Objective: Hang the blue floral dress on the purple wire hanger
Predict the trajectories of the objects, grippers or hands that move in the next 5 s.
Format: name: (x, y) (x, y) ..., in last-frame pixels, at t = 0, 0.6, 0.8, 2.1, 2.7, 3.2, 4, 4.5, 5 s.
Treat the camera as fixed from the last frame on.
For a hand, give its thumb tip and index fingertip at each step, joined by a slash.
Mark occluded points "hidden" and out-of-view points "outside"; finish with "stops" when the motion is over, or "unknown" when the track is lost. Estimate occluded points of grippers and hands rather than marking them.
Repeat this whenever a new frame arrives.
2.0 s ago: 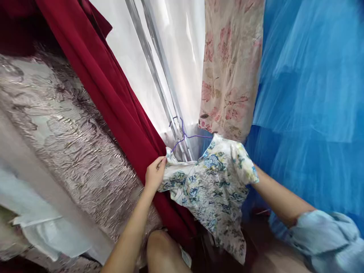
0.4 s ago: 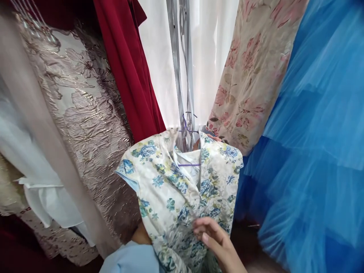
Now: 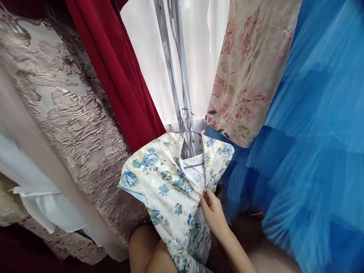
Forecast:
blue floral dress: (179, 197) (182, 192) (189, 191) (192, 195) (183, 180) (209, 195) (214, 206) (190, 185) (181, 175)
right hand: (199, 196)/(202, 203) (201, 214)/(204, 229) (198, 218)/(203, 232) (188, 157)/(186, 164) (195, 174)/(194, 181) (197, 209)/(196, 203) (229, 152)/(232, 154) (210, 139)/(212, 140) unknown

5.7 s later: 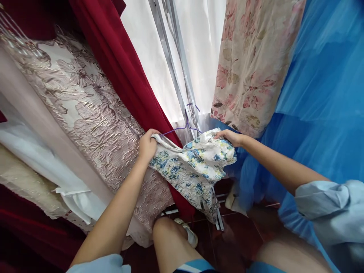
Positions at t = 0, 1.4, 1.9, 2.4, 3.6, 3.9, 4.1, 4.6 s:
blue floral dress: (193, 168) hidden hidden (205, 184) (209, 178) (213, 177) (212, 177) (210, 171)
purple wire hanger: (189, 135) hidden hidden (201, 137) stops

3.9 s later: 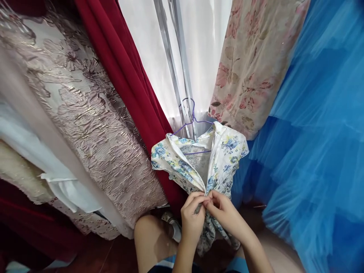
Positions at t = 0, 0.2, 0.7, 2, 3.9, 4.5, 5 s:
blue floral dress: (202, 174) (201, 175) (199, 169) (200, 175) (212, 191) (215, 203) (193, 179)
left hand: (206, 202)/(212, 199) (206, 202)/(211, 200) (202, 187)/(208, 188) (191, 145)/(195, 138) (218, 163)/(222, 161) (182, 194)/(176, 200) (154, 150)/(160, 150)
right hand: (207, 201)/(210, 207) (210, 203)/(214, 205) (210, 197)/(210, 200) (194, 144)/(195, 152) (210, 183)/(210, 189) (239, 154)/(237, 154) (209, 146)/(212, 150)

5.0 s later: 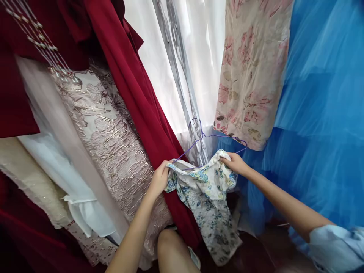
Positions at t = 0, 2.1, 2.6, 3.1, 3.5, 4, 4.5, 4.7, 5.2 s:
blue floral dress: (208, 193) hidden (193, 204) (198, 200) (202, 193) (208, 190) (217, 186) (217, 188) (212, 187)
purple wire hanger: (205, 147) hidden (196, 142) stops
right hand: (220, 158)/(223, 162) (239, 267)/(212, 216) (214, 207)/(219, 209) (220, 212)/(228, 217) (226, 220)/(232, 226) (227, 229)/(231, 234) (233, 234)/(240, 238) (238, 238)/(244, 240) (227, 230)/(230, 236)

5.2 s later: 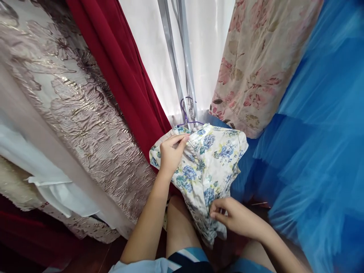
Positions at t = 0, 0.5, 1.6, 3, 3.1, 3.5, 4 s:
blue floral dress: (202, 173) (194, 173) (196, 163) (219, 190) (217, 187) (186, 185) (195, 173)
left hand: (188, 137)/(191, 134) (189, 147)/(196, 136) (158, 124)/(153, 123) (192, 191)/(191, 195) (186, 187)/(186, 192) (140, 182)/(145, 186) (141, 137)/(144, 132)
right hand: (213, 214)/(215, 220) (192, 144)/(194, 153) (197, 157)/(199, 160) (230, 138)/(235, 142) (225, 135)/(229, 138) (202, 138)/(203, 138) (216, 133)/(215, 133)

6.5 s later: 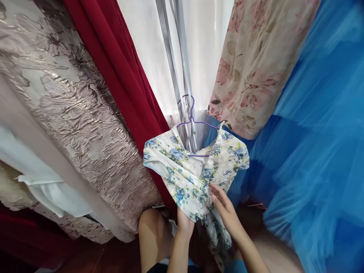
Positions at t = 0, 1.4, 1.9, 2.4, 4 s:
blue floral dress: (196, 178) (201, 174) (201, 176) (201, 176) (212, 168)
left hand: (179, 194)/(187, 185) (210, 203)/(210, 203) (209, 208)/(212, 206) (207, 207)/(211, 210) unknown
right hand: (214, 195)/(210, 187) (208, 200)/(212, 209) (206, 207)/(213, 217) (194, 139)/(199, 151) (207, 179)/(210, 182)

